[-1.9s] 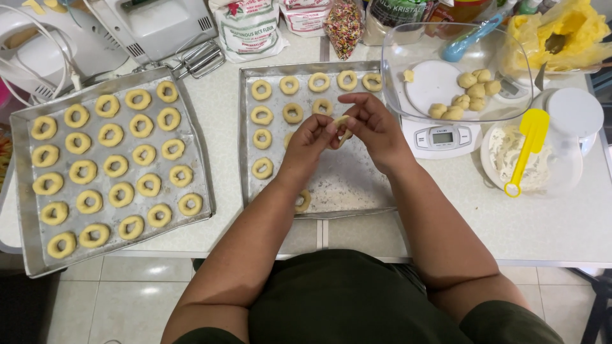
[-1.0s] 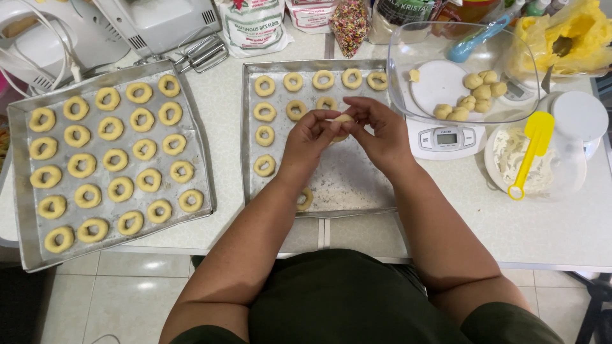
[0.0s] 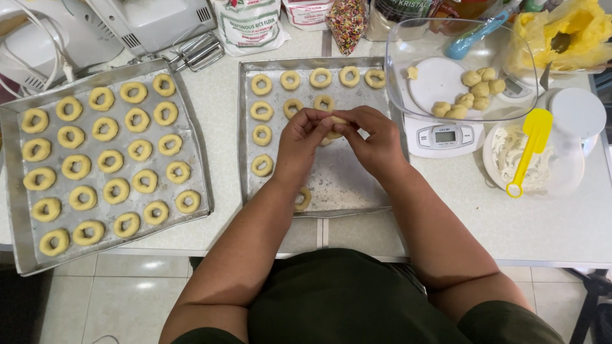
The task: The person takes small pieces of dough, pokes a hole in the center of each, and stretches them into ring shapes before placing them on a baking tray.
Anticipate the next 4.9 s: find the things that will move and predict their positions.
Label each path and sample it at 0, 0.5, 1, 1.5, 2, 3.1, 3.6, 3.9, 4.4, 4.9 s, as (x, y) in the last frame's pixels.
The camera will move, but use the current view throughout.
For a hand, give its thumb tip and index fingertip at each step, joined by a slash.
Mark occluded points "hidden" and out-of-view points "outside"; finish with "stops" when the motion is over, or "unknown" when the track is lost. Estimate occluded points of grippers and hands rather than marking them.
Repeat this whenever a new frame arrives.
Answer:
left hand: (330, 119)/(331, 115) (332, 120)/(333, 115) (345, 129)/(338, 115) (346, 127)/(341, 120) (332, 120)/(335, 118) (336, 119)/(341, 118) (340, 121)/(340, 122) (339, 120)/(341, 118) (334, 123)/(330, 108) (338, 127)/(330, 107)
right hand: (335, 123)/(334, 112) (337, 122)/(337, 111) (345, 118)/(347, 92) (340, 121)/(338, 105) (341, 118)/(339, 111) (340, 121)/(340, 102) (336, 126)/(339, 116) (331, 140)/(339, 105) (337, 123)/(334, 115) (338, 115)/(336, 111)

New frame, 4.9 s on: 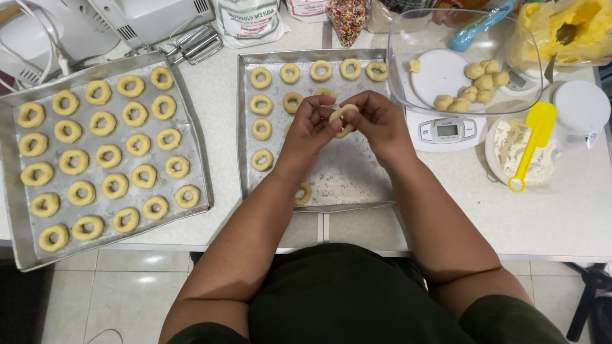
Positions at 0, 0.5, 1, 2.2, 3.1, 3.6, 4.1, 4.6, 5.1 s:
pale yellow dough ring: (343, 120) (327, 166) (321, 161) stops
small pale yellow dough piece: (474, 71) (474, 71) (474, 71) (383, 74) (358, 86) (360, 51) outside outside outside
left hand: (340, 122)/(331, 102) (299, 103)/(296, 95) (307, 107)/(306, 98) (323, 105)/(314, 96) (349, 98)/(353, 85) (345, 69)/(359, 57) outside (382, 15)/outside (374, 15)/(377, 3)
right hand: (340, 110)/(338, 106) (325, 163)/(325, 154) (401, 87)/(398, 82) (377, 85)/(377, 68) (356, 96)/(354, 78) (366, 62)/(363, 47) outside outside outside

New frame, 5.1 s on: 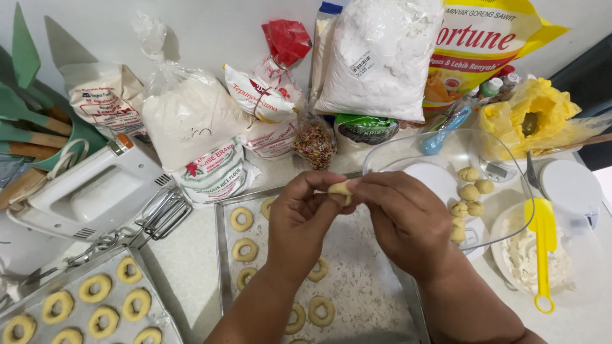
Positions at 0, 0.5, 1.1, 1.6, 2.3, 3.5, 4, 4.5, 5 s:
small pale yellow dough piece: (340, 192) (340, 192) (353, 192) (337, 196) (339, 194) (367, 192) (356, 186) (364, 194) (360, 196)
left hand: (343, 194)/(343, 179) (346, 192)/(343, 176) (354, 206)/(350, 196) (339, 200)/(335, 196) (354, 190)/(350, 181) (368, 198)/(359, 187) (351, 193)/(343, 182) (364, 200)/(355, 182) (358, 194)/(352, 176)
right hand: (358, 184)/(348, 183) (358, 193)/(345, 187) (370, 197)/(362, 191) (353, 207)/(345, 198) (356, 197)/(350, 192) (380, 190)/(372, 201) (360, 197)/(360, 191) (370, 189)/(378, 185) (367, 203)/(370, 184)

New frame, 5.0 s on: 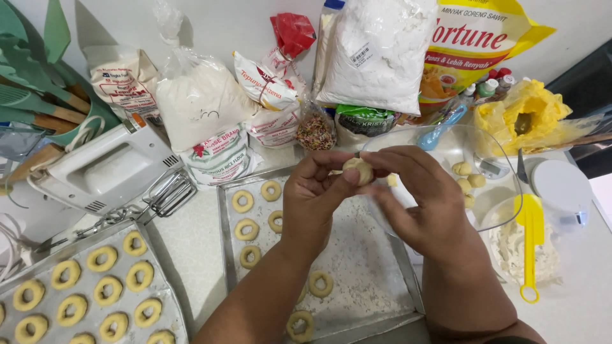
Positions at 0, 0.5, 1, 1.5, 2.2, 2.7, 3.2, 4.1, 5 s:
small pale yellow dough piece: (358, 172) (370, 174) (361, 171) (365, 172) (357, 171) (352, 168) (360, 165) (353, 163) (369, 166)
left hand: (356, 171)/(351, 155) (359, 175)/(368, 156) (360, 178)/(362, 160) (372, 184)/(364, 158) (350, 172)/(356, 158) (361, 178)/(351, 150) (360, 175)/(357, 148) (350, 166)/(346, 150) (369, 180)/(359, 151)
right hand: (364, 176)/(367, 159) (374, 168)/(381, 167) (382, 167)/(367, 173) (380, 159)/(373, 173) (362, 166)/(369, 157) (363, 159)/(361, 166) (358, 164)/(362, 140) (352, 169)/(354, 157) (364, 156)/(367, 163)

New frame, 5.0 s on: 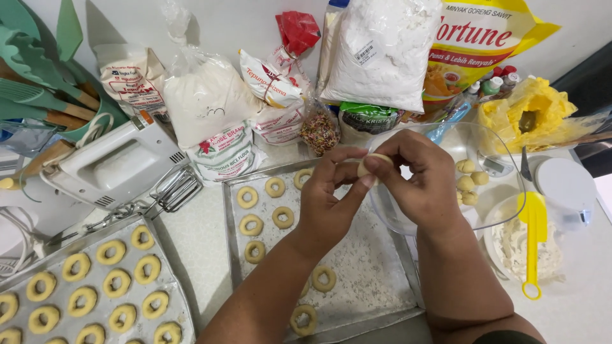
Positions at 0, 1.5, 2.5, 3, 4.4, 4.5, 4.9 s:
small pale yellow dough piece: (374, 164) (359, 160) (361, 163) (361, 161) (367, 176) (365, 179) (373, 217)
left hand: (374, 177)/(365, 149) (356, 160)/(351, 155) (355, 165)/(359, 162) (364, 167)/(359, 161) (361, 180)/(359, 181) (359, 181)/(361, 186) (374, 233)/(369, 227)
right hand: (369, 154)/(373, 161) (358, 175)/(364, 151) (367, 167)/(369, 164) (366, 168)/(365, 159) (373, 183)/(373, 182) (371, 188)/(373, 183) (382, 218)/(379, 213)

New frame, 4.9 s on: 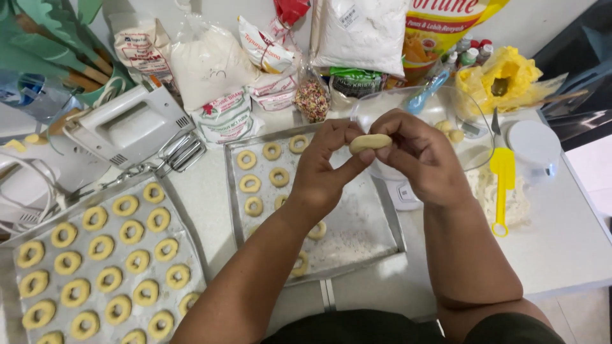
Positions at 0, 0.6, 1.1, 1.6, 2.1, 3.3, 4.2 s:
small pale yellow dough piece: (370, 143) (362, 193) (351, 190) (356, 199) (353, 205) (339, 213) (333, 206)
left hand: (371, 153)/(366, 152) (362, 198)/(352, 198) (344, 191)/(342, 188) (344, 196)/(337, 186) (342, 201)/(328, 189) (346, 226)/(327, 199) (323, 212)/(312, 193)
right hand: (379, 147)/(376, 142) (360, 199)/(367, 180) (354, 194)/(366, 162) (357, 205)/(364, 165) (346, 212)/(345, 189) (346, 201)/(345, 196) (329, 195)/(328, 189)

